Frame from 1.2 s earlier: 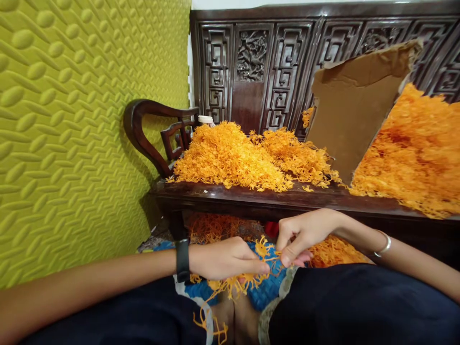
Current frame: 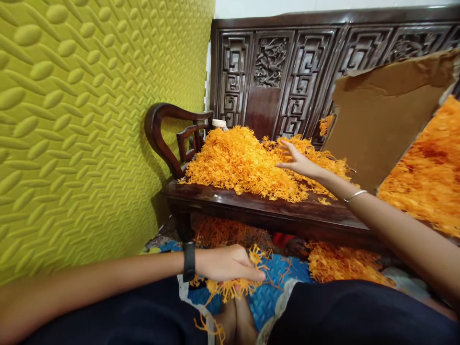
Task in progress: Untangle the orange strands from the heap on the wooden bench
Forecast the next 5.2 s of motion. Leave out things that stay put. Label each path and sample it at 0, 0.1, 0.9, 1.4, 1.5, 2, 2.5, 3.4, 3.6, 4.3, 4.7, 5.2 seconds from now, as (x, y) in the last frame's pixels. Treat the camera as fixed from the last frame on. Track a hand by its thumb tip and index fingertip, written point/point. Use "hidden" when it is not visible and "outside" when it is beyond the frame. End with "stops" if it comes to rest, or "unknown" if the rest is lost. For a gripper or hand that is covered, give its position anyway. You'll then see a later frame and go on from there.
bunch of tangled orange strands: (231, 286) (228, 283) (227, 287) (226, 279) (227, 273) (229, 275) (230, 259) (228, 272) (238, 256) (236, 241) (232, 253) (215, 254)
small orange strand piece: hidden hidden (269, 267) (291, 198) (286, 177) hidden hidden hidden hidden hidden hidden hidden
left hand: (271, 278)/(237, 282) (268, 273)/(234, 277) (270, 283)/(233, 288) (265, 269)/(230, 275) (269, 260)/(235, 265) (274, 257)/(247, 269) (260, 234)/(254, 253) (267, 247)/(241, 266) (267, 226)/(255, 250) (250, 210)/(249, 223) (254, 220)/(251, 236) (245, 231)/(233, 243)
right hand: (275, 164)/(278, 141) (263, 169)/(259, 170) (274, 281)/(305, 308) (283, 206)/(288, 216) (280, 185)/(286, 192) (270, 161)/(285, 167) (255, 224)/(260, 243) (295, 223)/(303, 236) (278, 173)/(278, 179) (244, 215)/(258, 240) (249, 234)/(255, 243) (278, 227)/(291, 239)

